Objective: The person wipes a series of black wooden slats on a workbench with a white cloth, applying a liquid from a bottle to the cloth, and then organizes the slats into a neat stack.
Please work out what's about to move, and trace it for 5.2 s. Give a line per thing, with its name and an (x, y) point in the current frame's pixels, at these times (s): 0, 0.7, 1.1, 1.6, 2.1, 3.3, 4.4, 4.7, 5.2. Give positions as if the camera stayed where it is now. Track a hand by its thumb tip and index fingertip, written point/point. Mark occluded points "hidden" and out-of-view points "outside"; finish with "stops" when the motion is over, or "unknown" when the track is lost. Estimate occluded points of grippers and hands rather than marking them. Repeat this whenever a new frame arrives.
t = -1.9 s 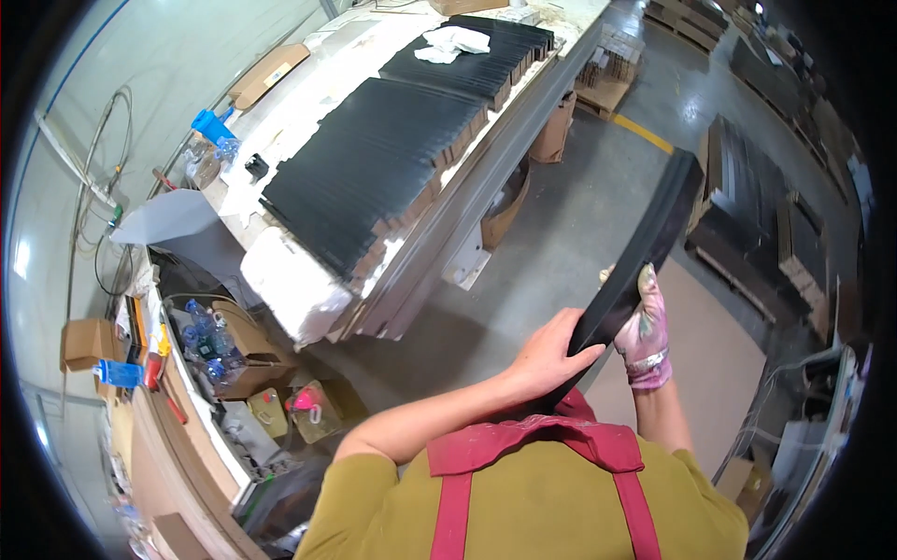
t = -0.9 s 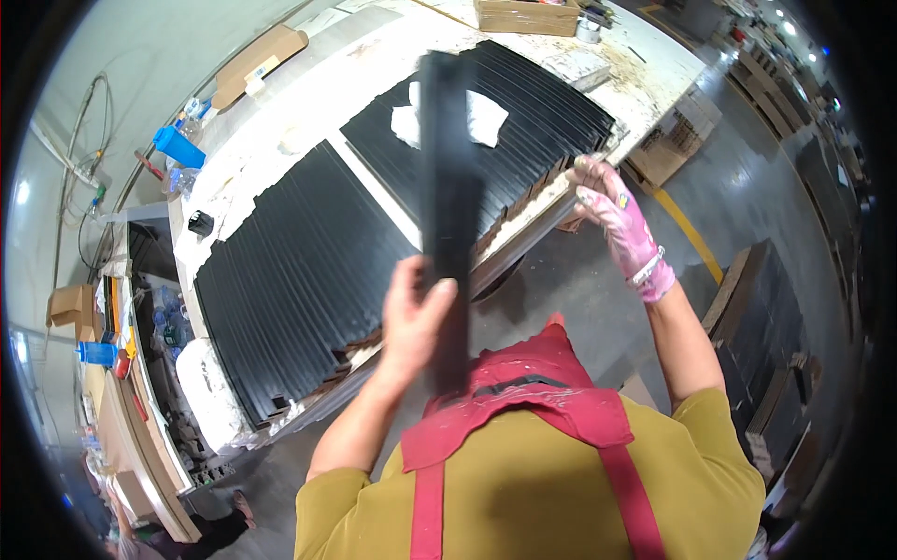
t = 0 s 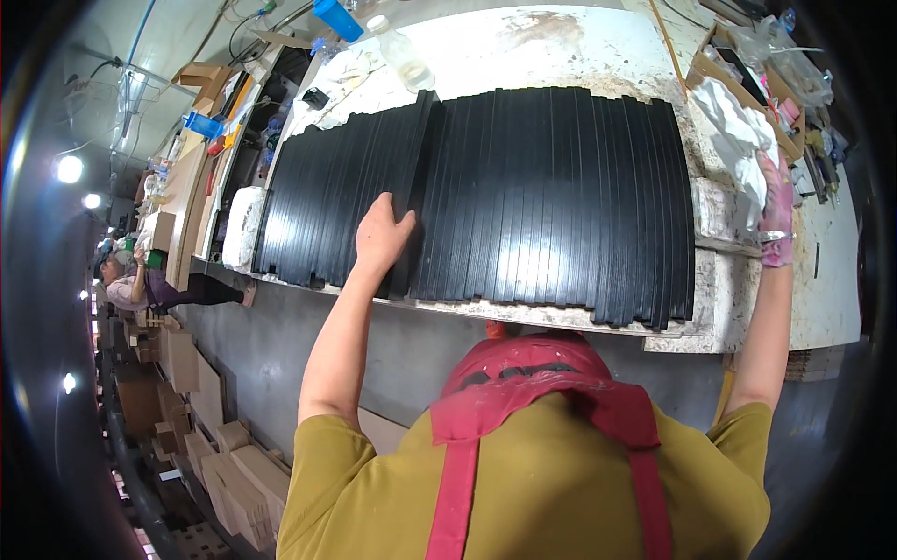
white cloth: (737, 136) (715, 145) stops
small wrapped block: (723, 214) (723, 214) (713, 220) (707, 223) (770, 251) hidden hidden hidden hidden
left hand: (411, 214)/(389, 200) (438, 220)/(416, 193) (420, 226)/(400, 200) (674, 334)/(687, 313) (684, 330)/(683, 314) (266, 288)/(259, 279) (259, 271)/(260, 271) stops
right hand: (759, 149)/(758, 135) (723, 206)/(727, 183) (707, 230)/(719, 182) (725, 257)/(718, 186) (786, 248)/(766, 200) (341, 111)/(347, 102) (292, 148)/(295, 141) (291, 154)/(295, 147) (318, 116)/(329, 110)

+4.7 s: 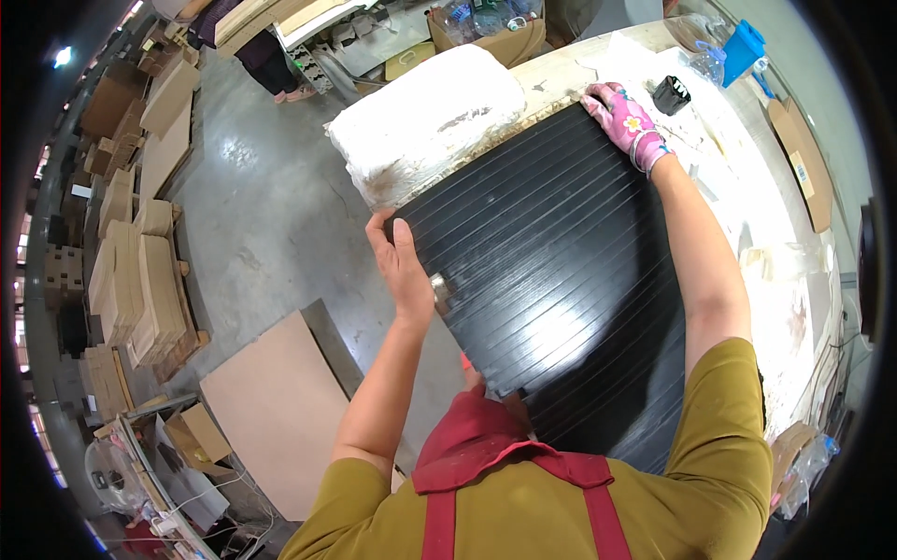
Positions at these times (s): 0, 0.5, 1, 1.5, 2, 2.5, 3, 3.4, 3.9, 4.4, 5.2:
white cloth: (741, 500) (741, 500) (741, 500) (741, 500) (741, 500) (741, 500) (738, 482) (743, 469) (689, 388) (601, 164) (582, 121)
group of black wooden slats: (496, 176) (513, 177) (513, 171) (506, 175) (502, 173) (513, 168) stops
left hand: (396, 219)/(396, 208) (393, 234)/(392, 210) (385, 253)/(385, 219) (392, 251)/(383, 222) (412, 235)/(397, 217) (441, 238)/(419, 192) (485, 283)/(499, 233) (487, 285)/(491, 229) (468, 207)/(431, 164) (477, 223)/(464, 180) (452, 216)/(439, 179)
right hand: (586, 100)/(589, 93) (661, 121)/(657, 115) (662, 121)/(649, 117) (597, 124)/(603, 95) (591, 123)/(599, 95) (745, 382)/(755, 367) (737, 490)/(746, 491) (729, 479)/(738, 476) (695, 438)/(705, 427) (581, 194)/(589, 170) (573, 136)/(578, 133)

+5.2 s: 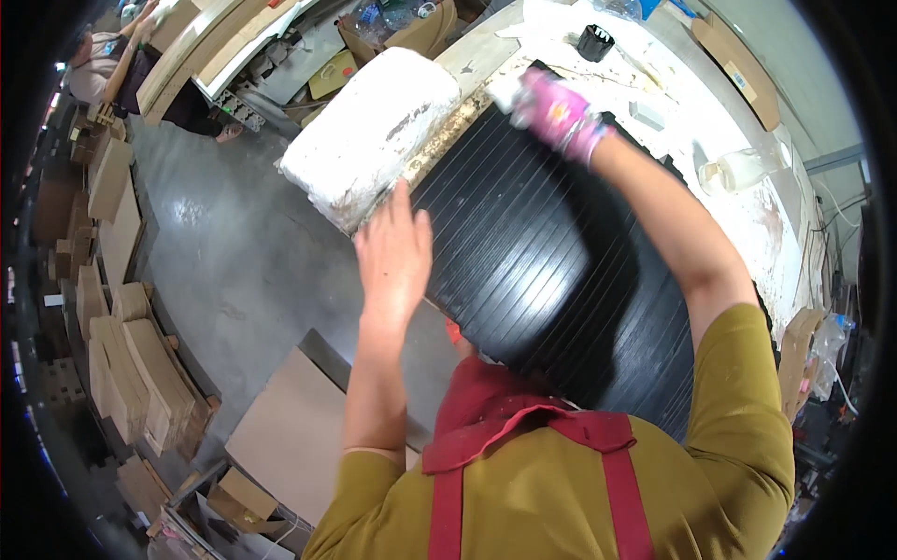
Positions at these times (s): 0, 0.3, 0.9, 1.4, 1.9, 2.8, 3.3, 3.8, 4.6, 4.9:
white cloth: (516, 92) (516, 92) (552, 130) (654, 144) (596, 183) (730, 490) (743, 419) (718, 402) (739, 400) (764, 398)
clear plastic bottle: (740, 168) (740, 168) (740, 168) (740, 168) (740, 168) (740, 168) (740, 168) (740, 168) (763, 271) (705, 316)
left hand: (421, 217)/(398, 186) (401, 219)/(398, 199) (408, 254)/(375, 230) (447, 284)/(427, 239) (473, 305)/(464, 261) (720, 405)/(719, 391) (717, 278)/(705, 268) (730, 340)/(729, 321) (745, 243)/(786, 238) (690, 288)/(736, 302)
right hand: (511, 109)/(515, 105) (518, 110)/(515, 107) (505, 147)/(511, 129) (627, 117)/(634, 95) (559, 190)/(558, 173) (773, 406)/(772, 344) (725, 386)/(714, 366) (704, 402)/(690, 365) (721, 403)/(724, 386) (730, 354)/(724, 330)

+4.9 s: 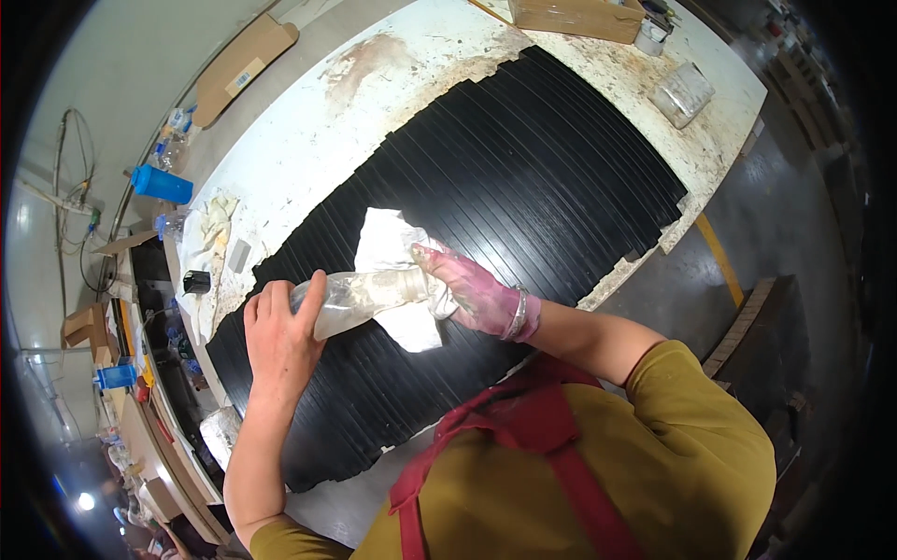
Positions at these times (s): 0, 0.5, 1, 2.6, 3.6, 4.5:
white cloth: (401, 277) (410, 266) (420, 247) (472, 189) (396, 301) (285, 314)
clear plastic bottle: (348, 300) (299, 296) (283, 287) (262, 170) (260, 186) (260, 186)
left hand: (309, 330)/(320, 274) (275, 304)/(294, 262) (258, 295)/(275, 257) (291, 178)/(254, 171) (472, 373)/(449, 334) (446, 399)/(411, 370)
right hand: (413, 246)/(394, 239) (434, 218)/(401, 228) (454, 199)/(418, 202) (507, 161)/(475, 157) (384, 256)/(371, 272) (294, 320)/(292, 313)

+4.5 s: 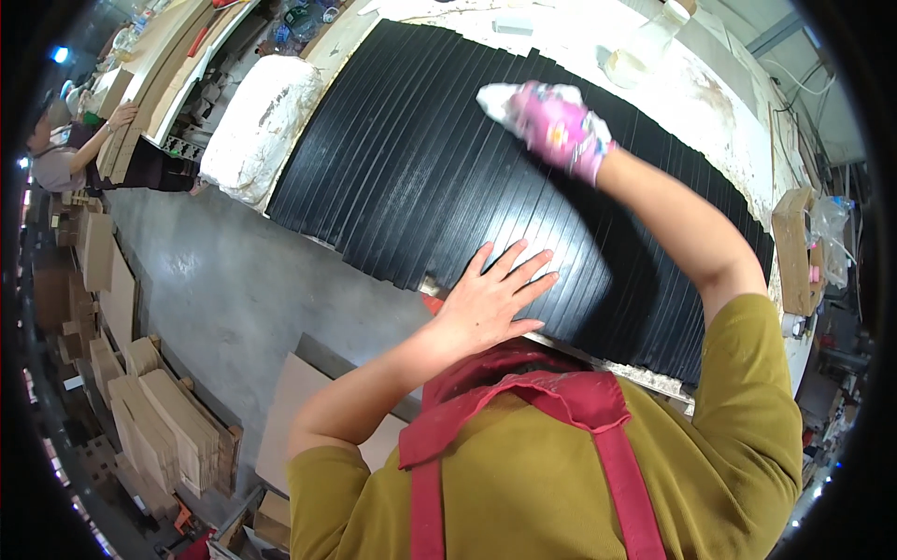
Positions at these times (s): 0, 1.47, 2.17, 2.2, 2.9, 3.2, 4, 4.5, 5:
white cloth: (516, 106) (410, 105) (317, 184) (313, 166) (329, 122) (338, 159) (386, 83) (399, 182) (459, 181)
left hand: (537, 323)/(554, 275) (452, 303)/(439, 258) (401, 259)/(392, 230) (400, 260)/(392, 230) (305, 205)/(277, 184) (304, 207)/(277, 184) (354, 205)/(307, 171) (393, 234)/(346, 188) (443, 282)/(399, 215)
right hand: (518, 119)/(519, 113) (415, 111)/(411, 94) (327, 172)/(325, 164) (321, 173)/(322, 163) (330, 134)/(336, 125) (333, 180)/(327, 169) (383, 99)/(391, 91) (405, 183)/(395, 168) (459, 205)/(445, 182)

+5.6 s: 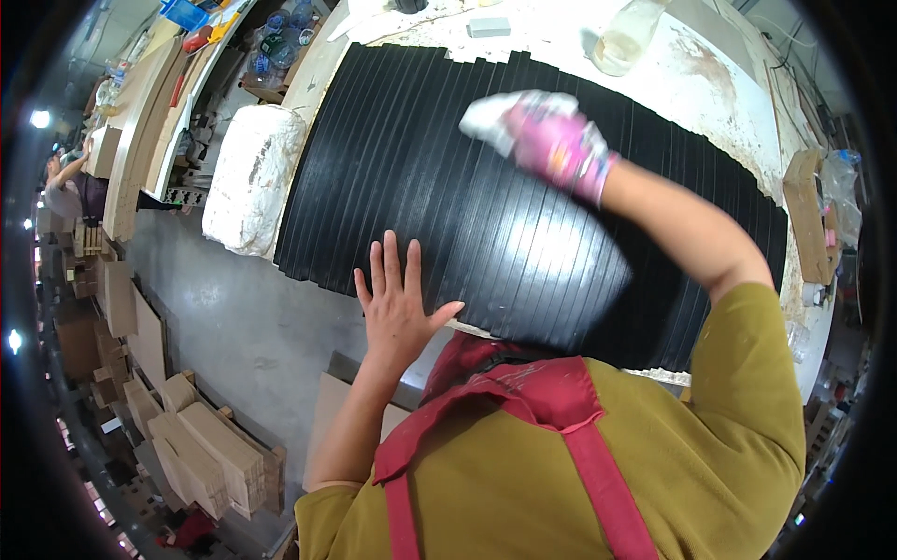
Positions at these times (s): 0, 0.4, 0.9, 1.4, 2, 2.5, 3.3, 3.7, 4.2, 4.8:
white cloth: (507, 120) (553, 127) (555, 248) (575, 236) (672, 138) (663, 160) (665, 235) (667, 273) (696, 269) (735, 160)
left hand: (457, 302)/(409, 240) (476, 318)/(436, 252) (481, 335)/(484, 280) (472, 336)/(479, 278) (601, 372)/(629, 333) (603, 373)/(629, 335) (594, 374)/(624, 337) (633, 366)/(663, 331) (621, 381)/(656, 340) (633, 384)/(667, 342)
right hand: (503, 139)/(506, 124) (541, 129)/(533, 118) (558, 239)/(553, 229) (564, 261)/(561, 240) (671, 151)/(672, 147) (667, 165)/(669, 162) (659, 245)/(650, 228) (668, 302)/(667, 287) (696, 290)/(693, 279) (736, 152)/(734, 143)

